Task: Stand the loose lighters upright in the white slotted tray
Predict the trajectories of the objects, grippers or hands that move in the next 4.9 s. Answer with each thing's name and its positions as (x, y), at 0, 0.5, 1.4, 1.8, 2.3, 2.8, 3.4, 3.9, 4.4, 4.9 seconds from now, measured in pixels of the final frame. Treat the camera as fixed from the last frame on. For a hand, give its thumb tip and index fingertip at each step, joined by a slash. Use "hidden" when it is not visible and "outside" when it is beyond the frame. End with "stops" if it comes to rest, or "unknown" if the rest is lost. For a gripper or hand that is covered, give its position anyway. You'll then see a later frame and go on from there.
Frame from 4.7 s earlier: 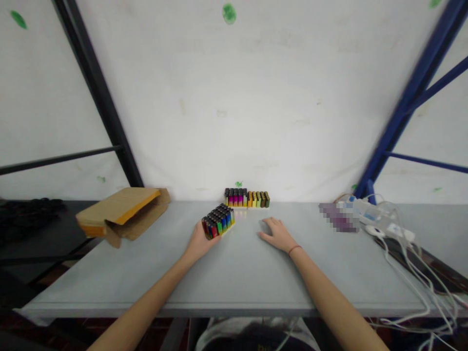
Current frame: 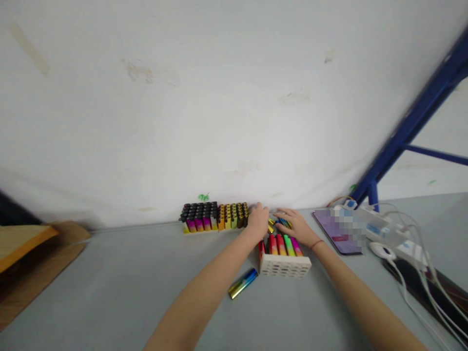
white slotted tray: (285, 266) (285, 266) (285, 266) (285, 266) (285, 266) (285, 264) (302, 275) (306, 279) stops
blue and gold lighter: (244, 284) (244, 284) (244, 284) (244, 284) (244, 284) (247, 279) (267, 258) (267, 266) (257, 264) (256, 263)
red and gold lighter: hidden hidden hidden hidden hidden hidden hidden (294, 237) (294, 233) (283, 216)
left hand: (262, 215)/(265, 214) (254, 232)/(255, 234) (270, 230)/(274, 225) (271, 228)/(271, 223) (266, 224)/(270, 222) (254, 298)/(263, 257) (273, 261)/(274, 243) (268, 285)/(271, 258) (260, 284)/(261, 256) (254, 282)/(259, 264)
right hand: (278, 225)/(273, 217) (281, 227)/(276, 222) (278, 224)/(274, 217) (280, 231)/(272, 219) (287, 227)/(275, 217) (294, 275)/(281, 245) (311, 280)/(298, 262) (288, 238)/(291, 240) (291, 232)/(295, 229) (280, 217)/(281, 218)

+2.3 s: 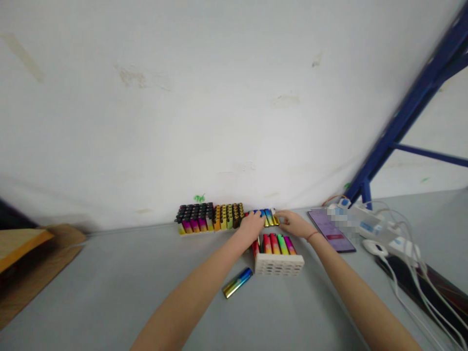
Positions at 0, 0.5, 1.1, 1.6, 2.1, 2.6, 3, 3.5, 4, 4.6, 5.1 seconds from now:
white slotted tray: (279, 264) (280, 263) (296, 274) (300, 277) (300, 277) (300, 277) (300, 277) (297, 279) (287, 261) (286, 263) (294, 276)
blue and gold lighter: (238, 283) (243, 278) (262, 257) (262, 265) (253, 263) (251, 262) (255, 244) (256, 238) (255, 233) (253, 232) (252, 239)
silver and gold lighter: hidden (247, 244) (249, 244) (250, 244) (243, 247) (244, 251) (250, 241) (249, 237) (249, 233) hidden hidden
red and gold lighter: hidden hidden hidden (289, 236) (290, 232) (278, 216) stops
left hand: (262, 224)/(266, 222) (249, 296)/(258, 256) (269, 260)/(269, 242) (263, 283)/(267, 257) (256, 282)/(257, 255) (250, 280)/(255, 263) (258, 261)/(260, 251) (270, 261)/(273, 243) (272, 260)/(273, 245) (272, 261)/(273, 240) (273, 260)/(276, 244)
right hand: (282, 226)/(271, 217) (288, 273)/(276, 244) (304, 277)/(292, 260) (283, 237)/(287, 239) (287, 232)/(290, 228) (275, 217)/(277, 218) (263, 246)/(267, 240) (291, 264)/(285, 238) (294, 259)/(289, 253) (287, 253)/(286, 254) (289, 243)/(305, 259)

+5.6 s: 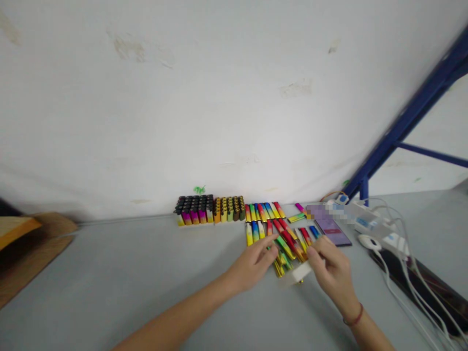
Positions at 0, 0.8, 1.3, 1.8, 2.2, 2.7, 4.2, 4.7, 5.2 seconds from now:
white slotted tray: (298, 275) (273, 284) (146, 259) (146, 240) stops
left hand: (278, 250)/(282, 238) (251, 276)/(254, 284) (118, 289)/(135, 277) (124, 247)/(124, 232) (254, 273)/(259, 258) (280, 279)/(284, 262) (268, 241)/(271, 238) (276, 256)/(273, 246) (277, 286)/(277, 257)
right hand: (308, 249)/(312, 265) (274, 229)/(273, 234) (266, 254)/(268, 233) (277, 230)/(277, 214) (303, 221)/(294, 215) (301, 224)/(302, 224) (283, 226)/(285, 220) (288, 225)/(289, 228) (298, 267)/(297, 248)

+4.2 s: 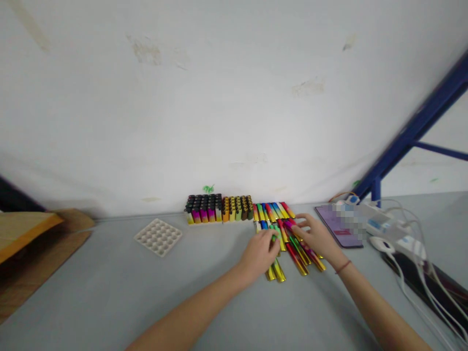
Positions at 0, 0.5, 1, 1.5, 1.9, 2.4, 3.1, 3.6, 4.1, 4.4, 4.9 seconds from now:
left hand: (277, 240)/(280, 237) (285, 256)/(281, 246) (287, 285)/(286, 256) (312, 302)/(313, 267) (309, 291)/(304, 258) (293, 283)/(290, 254) (296, 267)/(285, 237) (284, 254)/(269, 226) (277, 273)/(281, 244) (288, 274)/(282, 249) (270, 264)/(265, 236)
right hand: (292, 225)/(293, 220) (297, 224)/(298, 228) (307, 267)/(306, 248) (311, 277)/(305, 254) (327, 301)/(319, 279) (319, 279)/(319, 268) (332, 281)/(323, 267) (283, 229)/(281, 218) (296, 248)/(299, 226) (290, 257)/(292, 231) (283, 244)/(280, 226)

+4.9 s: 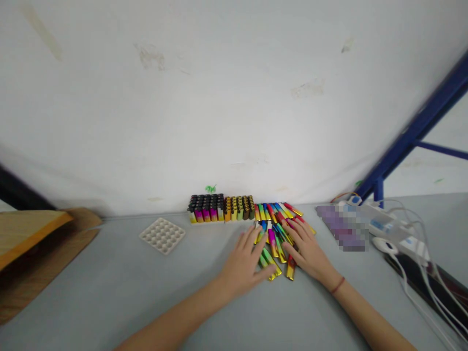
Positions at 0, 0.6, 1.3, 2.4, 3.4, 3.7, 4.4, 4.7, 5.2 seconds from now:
white slotted tray: (162, 235) (155, 239) (160, 232) (207, 216) stops
tray of black-capped pink lighters: (206, 209) (206, 210) (197, 245) (230, 270) stops
left hand: (271, 263)/(266, 236) (157, 254)/(157, 238) (158, 244)/(166, 234) (194, 250)/(203, 248) (191, 255)/(210, 256) (195, 255)/(213, 254) (206, 260)/(208, 261) (205, 257)/(211, 256) (206, 260)/(214, 257)
right hand: (284, 243)/(281, 226) (211, 218)/(210, 203) (203, 256)/(198, 239) (243, 289)/(241, 248) stops

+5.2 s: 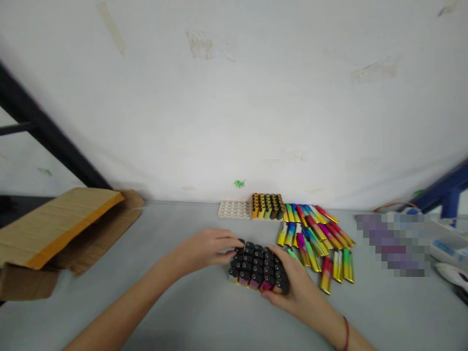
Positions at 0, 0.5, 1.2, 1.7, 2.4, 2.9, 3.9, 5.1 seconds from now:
tray of black-capped pink lighters: (257, 267) (257, 268) (256, 269) (255, 266) (255, 266) (255, 266) (262, 295) (334, 240)
pink and gold lighter: (240, 245) (241, 244) (268, 221) (270, 239) (271, 235) (272, 232) (272, 232) (272, 227)
left hand: (236, 253)/(244, 251) (234, 251)/(243, 252) (266, 210)/(272, 209) (270, 228)/(272, 235) (269, 227)/(275, 227) (243, 234)/(248, 224) (254, 327)/(256, 266) (286, 228)/(288, 217)
right hand: (270, 291)/(267, 249) (269, 291)/(266, 249) (267, 297)/(267, 249) (279, 251)/(274, 244) (275, 250)/(272, 242) (281, 241)/(275, 231) (272, 329)/(279, 265) (342, 250)/(332, 236)

